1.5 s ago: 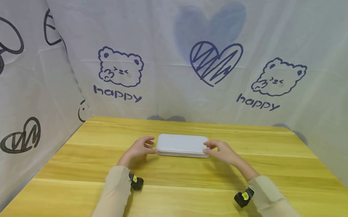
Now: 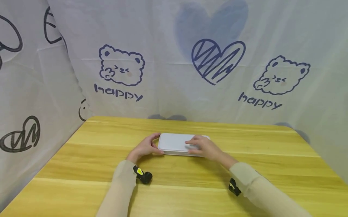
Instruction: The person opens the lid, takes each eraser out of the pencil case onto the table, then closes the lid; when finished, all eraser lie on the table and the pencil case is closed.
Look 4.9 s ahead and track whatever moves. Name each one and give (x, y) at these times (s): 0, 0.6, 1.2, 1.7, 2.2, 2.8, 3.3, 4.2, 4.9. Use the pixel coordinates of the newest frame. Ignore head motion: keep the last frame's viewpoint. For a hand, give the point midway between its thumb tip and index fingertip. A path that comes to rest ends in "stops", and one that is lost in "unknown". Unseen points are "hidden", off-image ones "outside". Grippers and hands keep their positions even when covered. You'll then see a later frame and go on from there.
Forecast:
right hand: (185, 146) (182, 151) (182, 151) (182, 149) (182, 149) (181, 147) (185, 140) (199, 130) (208, 124)

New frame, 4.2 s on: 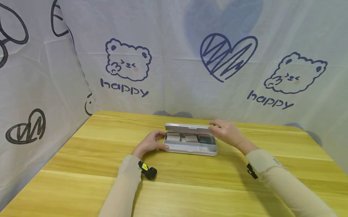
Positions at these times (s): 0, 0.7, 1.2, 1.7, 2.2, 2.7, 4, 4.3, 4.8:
white pencil case with hinged lid: (191, 140) (191, 137) (191, 134) stops
right hand: (206, 128) (215, 123) (213, 121) (211, 121) (211, 122) (212, 122) (209, 136) stops

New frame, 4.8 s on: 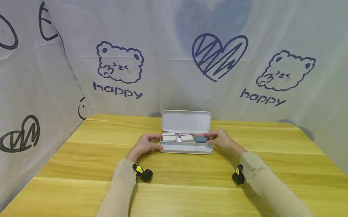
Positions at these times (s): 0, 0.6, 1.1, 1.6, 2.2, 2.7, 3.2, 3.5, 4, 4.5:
blue eraser: (201, 139) (201, 139) (200, 139) (203, 135) (212, 133) (217, 137) (216, 140) stops
right hand: (202, 137) (202, 139) (202, 138) (205, 134) (213, 132) (218, 136) stops

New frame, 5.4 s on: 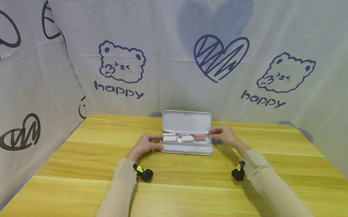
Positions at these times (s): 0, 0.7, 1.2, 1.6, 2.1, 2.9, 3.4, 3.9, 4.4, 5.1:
pink eraser: (200, 137) (200, 137) (200, 138) (200, 138) (200, 137) (204, 134) (210, 132) (219, 132) (227, 135) (229, 140)
right hand: (207, 133) (201, 134) (201, 135) (201, 136) (201, 134) (204, 130) (212, 129) (220, 130) (227, 133) (227, 137)

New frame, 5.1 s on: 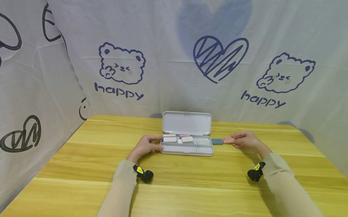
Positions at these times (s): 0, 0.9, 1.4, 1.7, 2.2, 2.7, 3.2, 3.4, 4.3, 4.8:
right hand: (227, 137) (228, 137) (219, 136) (213, 135) (204, 139) (203, 141) (203, 142) (203, 141) (202, 142) (201, 144)

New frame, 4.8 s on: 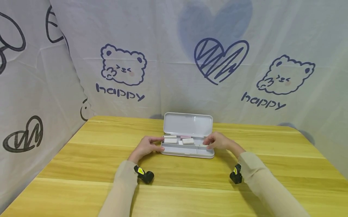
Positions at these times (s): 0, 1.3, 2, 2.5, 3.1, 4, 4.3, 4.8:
pale green eraser: (203, 144) (206, 140) (214, 139) (226, 139) (238, 137) (242, 142) stops
right hand: (201, 144) (206, 139) (212, 139) (223, 139) (235, 137) (238, 141) stops

